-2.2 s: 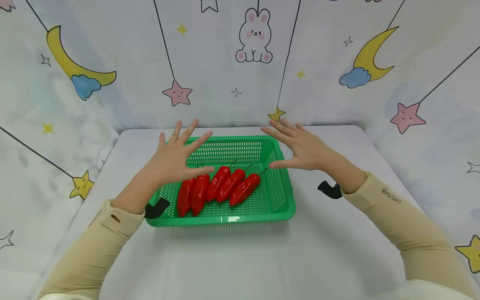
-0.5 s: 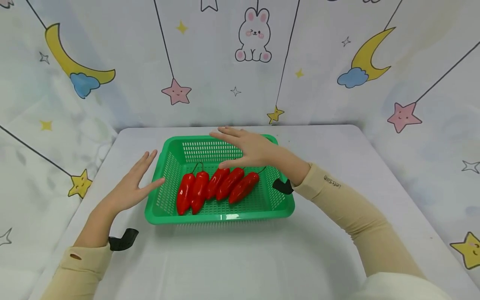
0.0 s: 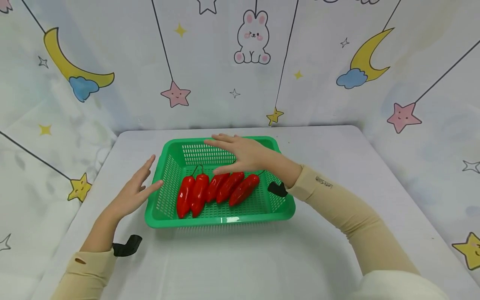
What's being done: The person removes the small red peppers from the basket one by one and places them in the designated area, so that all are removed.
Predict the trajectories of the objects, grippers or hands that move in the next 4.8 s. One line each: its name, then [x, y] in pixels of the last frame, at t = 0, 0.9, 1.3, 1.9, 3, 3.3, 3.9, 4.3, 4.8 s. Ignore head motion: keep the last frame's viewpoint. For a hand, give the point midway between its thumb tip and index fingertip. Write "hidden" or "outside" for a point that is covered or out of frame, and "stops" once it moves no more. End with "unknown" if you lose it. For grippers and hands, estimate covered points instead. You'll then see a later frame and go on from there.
right hand: [210, 156] [198, 161] unknown

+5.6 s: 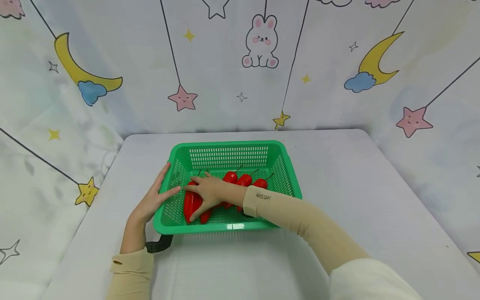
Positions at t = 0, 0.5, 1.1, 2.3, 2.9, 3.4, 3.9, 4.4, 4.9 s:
small red pepper: [191, 203] [191, 203] [192, 202] [193, 200] [196, 188] [204, 180] [211, 174] [222, 170] [235, 167]
right hand: [187, 203] [185, 204] [184, 205] [186, 200] [189, 188] [197, 180] [204, 176] [215, 170] [227, 166]

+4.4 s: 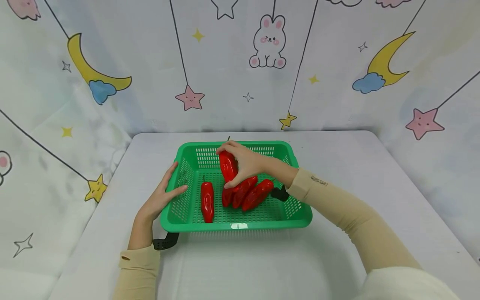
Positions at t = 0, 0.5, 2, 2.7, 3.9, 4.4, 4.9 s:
small red pepper: [229, 169] [241, 166] [271, 158] [288, 159] [309, 164] [313, 165] [313, 169]
right hand: [221, 170] [233, 166] [264, 156] [281, 157] [302, 161] [306, 164] [306, 167]

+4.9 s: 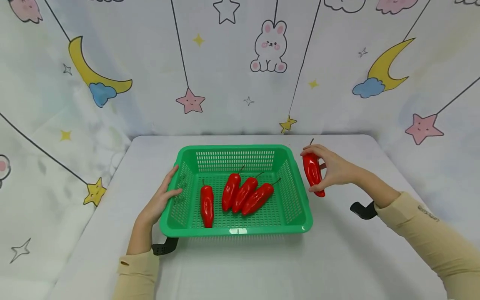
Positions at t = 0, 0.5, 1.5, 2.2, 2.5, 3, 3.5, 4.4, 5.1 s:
small red pepper: [313, 173] [313, 176] [312, 179] [309, 185] [308, 188] [308, 190] stops
right hand: [307, 172] [307, 172] [307, 177] [302, 184] [300, 187] [298, 190] [298, 192] [298, 193] [304, 185]

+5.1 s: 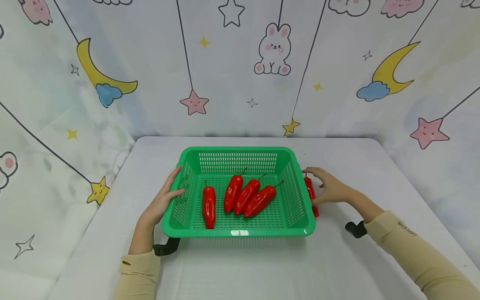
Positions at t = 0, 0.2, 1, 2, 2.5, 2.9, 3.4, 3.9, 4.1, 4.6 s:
right hand: [307, 188] [309, 185] [313, 174] [309, 166] [302, 163] [296, 162] [286, 161] [280, 158] [279, 158] [270, 158]

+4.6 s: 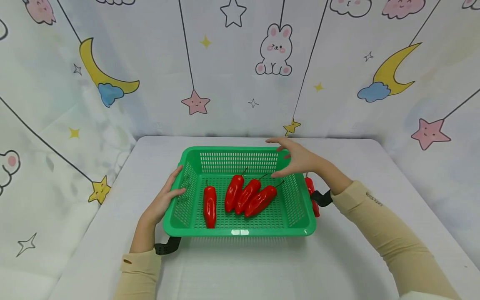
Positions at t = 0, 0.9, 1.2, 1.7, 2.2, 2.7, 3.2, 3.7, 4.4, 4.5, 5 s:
right hand: [270, 158] [255, 159] [249, 161] [241, 164] [231, 169] [229, 176] [220, 179] [212, 185] [207, 193] [207, 194] [204, 198]

